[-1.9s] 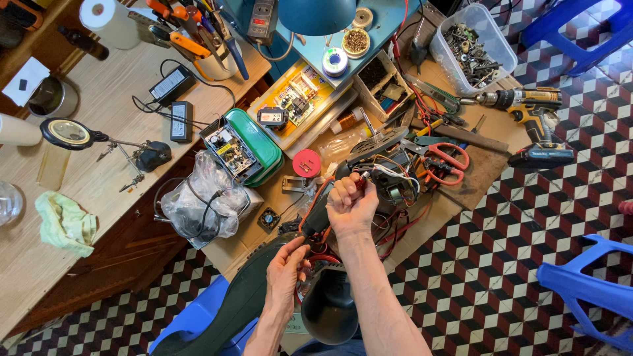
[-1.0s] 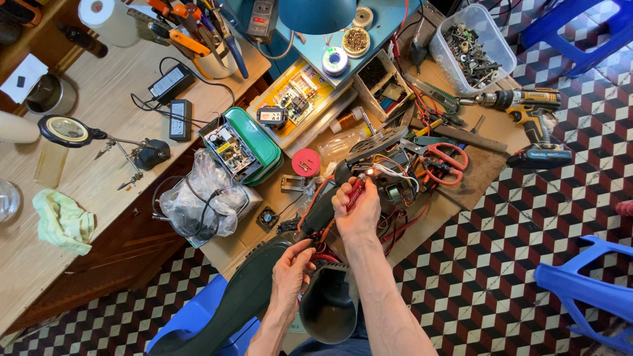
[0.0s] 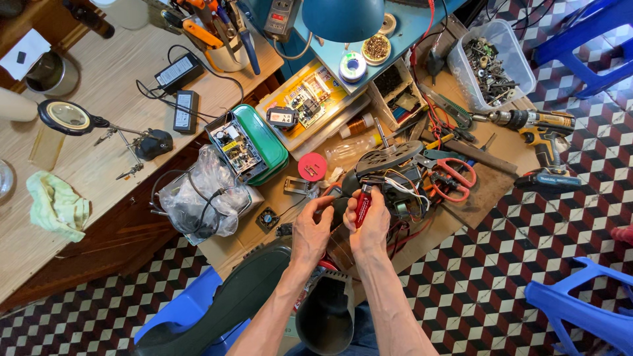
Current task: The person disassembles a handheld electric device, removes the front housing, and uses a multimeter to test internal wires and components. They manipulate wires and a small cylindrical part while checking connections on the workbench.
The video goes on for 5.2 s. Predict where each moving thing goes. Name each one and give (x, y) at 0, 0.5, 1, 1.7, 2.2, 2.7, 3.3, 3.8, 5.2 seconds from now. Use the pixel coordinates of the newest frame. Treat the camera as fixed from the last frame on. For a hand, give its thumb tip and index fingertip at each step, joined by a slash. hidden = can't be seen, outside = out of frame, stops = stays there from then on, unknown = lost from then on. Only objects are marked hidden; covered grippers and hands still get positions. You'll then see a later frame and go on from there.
red lighter: (363, 205) (364, 206) (361, 205) (362, 206) (467, 233) (465, 198) (464, 197) (431, 224) (416, 201)
left hand: (330, 207)/(330, 199) (326, 216)/(326, 208) (327, 216)/(327, 208) (327, 219)/(326, 211) (361, 231)/(360, 218) (427, 238)/(415, 227) (425, 226)/(414, 219) (405, 226)/(401, 223) (405, 223)/(401, 221)
right hand: (377, 188)/(358, 194) (378, 187)/(361, 193) (376, 189)/(358, 194) (379, 191)/(360, 195) (481, 205)/(453, 213) (461, 192)/(458, 199) (452, 206)/(451, 206) (428, 231)/(421, 220) (410, 215)/(408, 206)

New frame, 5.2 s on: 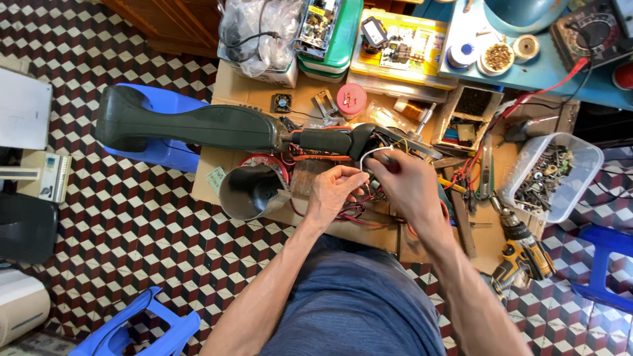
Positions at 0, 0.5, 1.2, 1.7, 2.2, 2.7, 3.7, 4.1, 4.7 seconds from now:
red lighter: (388, 162) (362, 154) (361, 150) (362, 149) (366, 152) (417, 210) (359, 208) (363, 216) (363, 214)
left hand: (363, 177)/(362, 176) (362, 179)/(366, 178) (362, 179)/(365, 176) (362, 179)/(366, 179) (366, 181)/(368, 181) (366, 203)/(360, 191) (350, 203)/(354, 198) (355, 199)/(357, 194) (382, 170)/(379, 171)
right hand: (373, 164)/(379, 161) (360, 162)/(364, 164) (360, 156)/(365, 160) (359, 155)/(363, 158) (360, 158)/(367, 160) (402, 204)/(402, 201) (362, 192)/(365, 202) (375, 199)/(365, 212) (380, 203)/(367, 206)

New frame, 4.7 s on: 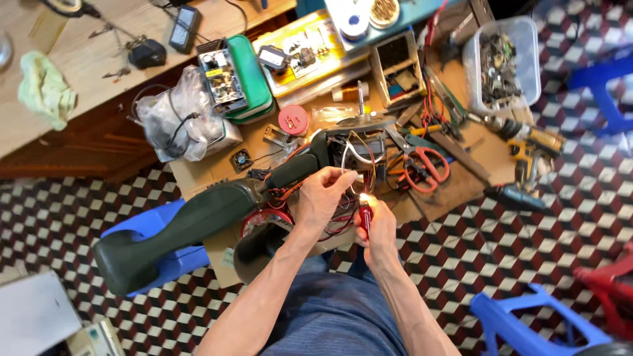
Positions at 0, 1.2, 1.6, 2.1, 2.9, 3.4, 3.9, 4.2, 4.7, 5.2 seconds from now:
red lighter: (366, 217) (349, 215) (355, 216) (356, 217) (360, 219) (357, 220) (358, 221) (405, 211) (403, 192) (404, 191)
left hand: (353, 174)/(352, 175) (343, 176)/(341, 175) (342, 177)/(339, 175) (341, 177)/(338, 176) (341, 177)/(339, 177) (342, 177)/(339, 178) (341, 178)/(338, 178) (345, 175)/(339, 170) (386, 185)/(385, 176) (392, 178)/(391, 179)
right hand: (373, 198)/(365, 208) (365, 201)/(352, 206) (370, 202)/(356, 207) (371, 203)/(359, 209) (375, 205)/(363, 210) (373, 206)/(360, 211) (373, 207)/(359, 209) (399, 207)/(396, 202) (388, 186)/(395, 184) (392, 187)/(394, 183)

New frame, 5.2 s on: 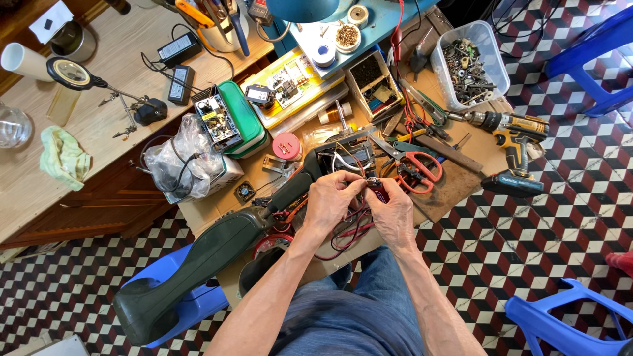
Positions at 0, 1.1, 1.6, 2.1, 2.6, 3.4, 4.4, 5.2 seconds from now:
left hand: (363, 182)/(364, 182) (346, 164)/(349, 167) (352, 169)/(352, 171) (346, 170)/(349, 173) (347, 172)/(349, 177) (353, 169)/(353, 175) stops

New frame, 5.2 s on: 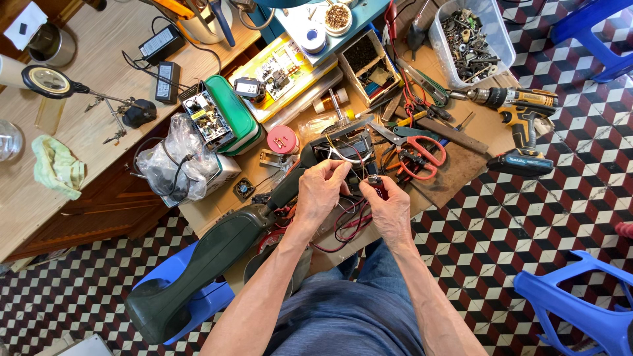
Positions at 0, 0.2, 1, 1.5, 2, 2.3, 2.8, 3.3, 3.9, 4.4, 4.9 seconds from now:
red lighter: (378, 188) (378, 188) (378, 187) (403, 199) (418, 199) (417, 194) (400, 203) (391, 210) (391, 207) stops
left hand: (348, 165)/(350, 168) (350, 167)/(352, 170) (355, 171)/(355, 173) (337, 185)/(342, 183) (378, 223)/(361, 214) (375, 211)/(365, 209) (374, 216)/(372, 209) stops
right hand: (363, 186)/(363, 184) (363, 185)/(363, 184) (364, 186)/(364, 183) (397, 200)/(391, 195) (408, 183)/(399, 195) (404, 180)/(409, 197) (383, 194)/(394, 206) (380, 198)/(386, 199) (380, 195)/(387, 197) (380, 191)/(384, 196) (377, 190)/(383, 194)

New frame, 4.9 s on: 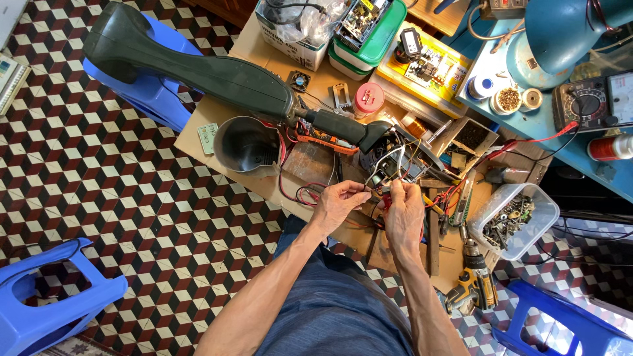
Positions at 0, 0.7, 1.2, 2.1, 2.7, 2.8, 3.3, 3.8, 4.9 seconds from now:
red lighter: (387, 201) (390, 198) (386, 202) (377, 209) (374, 193) (374, 194) (383, 188) (459, 197) (423, 179)
left hand: (366, 196)/(368, 191) (364, 196)/(366, 191) (364, 196)/(365, 191) (401, 146)/(392, 148) (396, 148)/(390, 149) (396, 147)/(389, 148) (389, 146)/(383, 148) (393, 138)/(391, 136) (389, 156)/(386, 159)
right hand: (398, 180)/(391, 190) (399, 179)/(393, 189) (398, 183)/(390, 194) (401, 198)/(380, 199) (391, 195)/(380, 185) (390, 195)/(380, 184) (399, 190)/(391, 178) (450, 176)/(447, 184) (406, 172)/(406, 166)

